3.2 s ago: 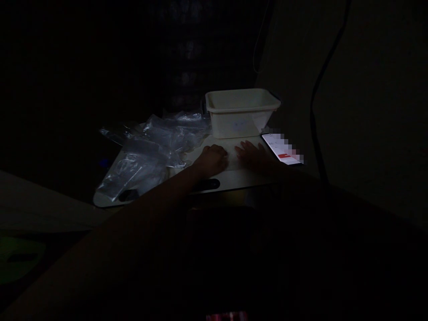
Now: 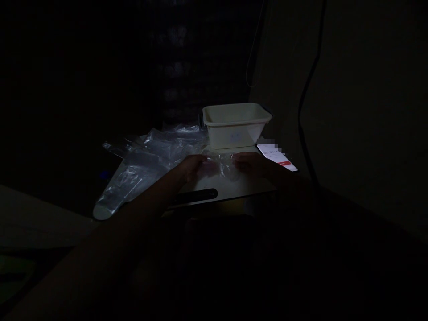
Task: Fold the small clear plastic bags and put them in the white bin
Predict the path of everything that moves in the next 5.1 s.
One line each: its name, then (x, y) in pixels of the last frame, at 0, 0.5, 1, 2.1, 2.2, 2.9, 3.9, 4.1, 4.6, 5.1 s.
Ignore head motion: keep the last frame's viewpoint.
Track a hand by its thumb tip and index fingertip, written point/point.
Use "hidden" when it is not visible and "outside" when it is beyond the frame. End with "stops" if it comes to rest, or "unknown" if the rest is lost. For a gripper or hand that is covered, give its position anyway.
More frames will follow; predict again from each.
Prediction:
small clear plastic bag: (219, 165) (219, 167) (219, 166) (223, 170) (223, 171) (220, 174) (219, 175) (219, 174) (223, 171) (225, 170)
left hand: (207, 161)/(213, 158) (207, 161)/(213, 157) (206, 161)/(212, 156) (204, 160)/(208, 161) (207, 161)/(210, 159) (217, 175)/(215, 164) stops
right hand: (236, 160)/(234, 158) (235, 159)/(234, 158) (237, 160)/(234, 157) (243, 160)/(239, 155) (243, 156)/(238, 153) (213, 172)/(212, 162) (215, 175)/(215, 165) (217, 175)/(218, 164) (231, 173)/(229, 164) (242, 170)/(239, 162)

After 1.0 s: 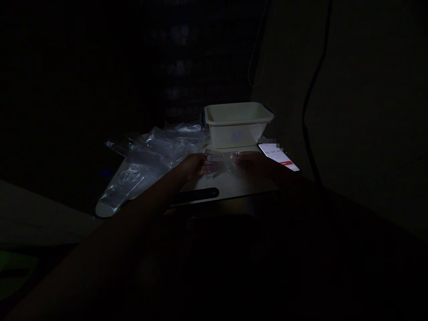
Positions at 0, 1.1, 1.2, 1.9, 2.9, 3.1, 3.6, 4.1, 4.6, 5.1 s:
small clear plastic bag: (221, 165) (224, 169) (225, 170) (221, 173) (221, 174) (221, 173) (224, 170) stops
left hand: (207, 160)/(214, 155) (205, 159)/(209, 160) (209, 160)/(211, 158) (219, 174)/(216, 163) stops
right hand: (239, 159)/(236, 156) (244, 159)/(241, 154) (245, 155)/(240, 152) (214, 171)/(214, 161) (216, 174)/(216, 164) (219, 174)/(219, 163) (233, 172)/(231, 163) (243, 169)/(241, 162) (237, 163)/(233, 161) (231, 162)/(232, 162)

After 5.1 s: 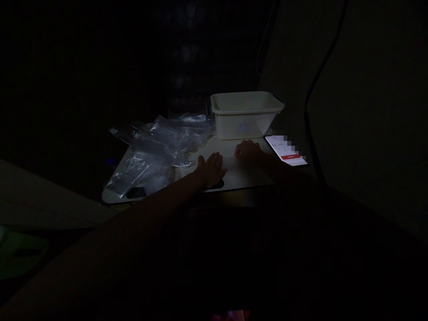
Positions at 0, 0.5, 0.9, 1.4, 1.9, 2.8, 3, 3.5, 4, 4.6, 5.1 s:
small clear plastic bag: (230, 162) (230, 163) (228, 159) (225, 151) (227, 149) (226, 155) (228, 159) (229, 162) (225, 166) hidden hidden
left hand: (226, 169)/(222, 157) (225, 169)/(221, 157) (222, 153)/(222, 151) (220, 147)/(219, 150) (220, 147)/(220, 147) (215, 150)/(220, 146) (214, 151)/(218, 151) (227, 160)/(224, 151) (230, 169)/(230, 156) (231, 171)/(230, 157) (228, 173)/(225, 158)
right hand: (236, 154)/(237, 154) (235, 155)/(236, 155) (233, 151)/(232, 152) (235, 139)/(234, 135) unknown

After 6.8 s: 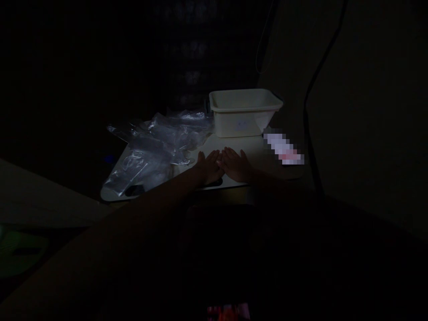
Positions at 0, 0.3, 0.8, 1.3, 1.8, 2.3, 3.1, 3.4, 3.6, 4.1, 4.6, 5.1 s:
small clear plastic bag: hidden hidden hidden (226, 163) (225, 163) (223, 161) (221, 161) (223, 158) (223, 157) (226, 152) stops
left hand: (224, 169)/(224, 156) (224, 169)/(223, 155) (225, 170)/(223, 156) (225, 170)/(222, 156) (224, 170)/(223, 156) (219, 153)/(217, 148) (216, 154)/(216, 157) (217, 153)/(213, 157) (217, 154)/(213, 158) (218, 154)/(217, 156) stops
right hand: (218, 162)/(220, 153) (218, 162)/(220, 153) (218, 160)/(220, 154) (225, 153)/(223, 152) (225, 151)/(226, 152) (223, 150)/(223, 152) (223, 149)/(220, 150) (222, 149)/(221, 152) (224, 148)/(222, 151) (228, 144)/(227, 148) (230, 144)/(229, 149) (232, 143)/(230, 146)

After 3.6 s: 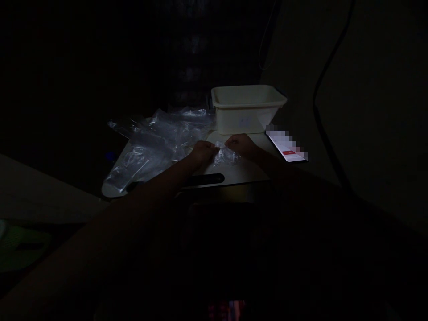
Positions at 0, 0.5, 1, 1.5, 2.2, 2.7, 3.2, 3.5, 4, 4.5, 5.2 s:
small clear plastic bag: (225, 154) (228, 149) (228, 150) (228, 147) (228, 144) (228, 148) (226, 149) (225, 149) (228, 145) (232, 139) (257, 73)
left hand: (219, 151)/(215, 155) (220, 151)/(219, 153) (219, 150)/(220, 152) (221, 151)/(221, 154) (220, 152)/(219, 154) (219, 144)/(218, 147) (218, 142)/(217, 146) (217, 142)/(215, 145) (223, 143)/(222, 148) (223, 142)/(222, 146) (215, 100)/(212, 106)
right hand: (226, 145)/(224, 149) (230, 141)/(229, 145) (232, 141)/(231, 146) (234, 140)/(232, 143) (234, 140)/(234, 143) (230, 139)/(232, 144) (230, 140)/(233, 146) (230, 141)/(235, 146) (234, 141)/(236, 145) (238, 139)/(241, 143) (265, 77)/(268, 82)

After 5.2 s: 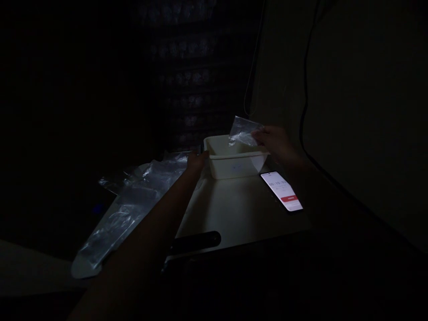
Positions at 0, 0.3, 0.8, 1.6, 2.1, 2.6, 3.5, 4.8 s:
small clear plastic bag: (245, 132) (245, 141) (228, 167) (228, 168) hidden hidden hidden hidden
small clear plastic bag: hidden hidden hidden hidden hidden hidden (182, 178) (223, 191)
left hand: (209, 151)/(207, 155) (211, 159)/(209, 160) (214, 174)/(210, 168) (214, 172)/(211, 168) (211, 157)/(210, 160) (199, 166)/(200, 167) (185, 183)/(186, 178) (218, 181)/(220, 180)
right hand: (253, 133)/(256, 138) (251, 142)/(255, 146) (234, 165)/(240, 167) (238, 153)/(235, 156) (247, 155)/(244, 157) (245, 147)/(241, 148) (233, 191)/(234, 193) (227, 180)/(223, 174)

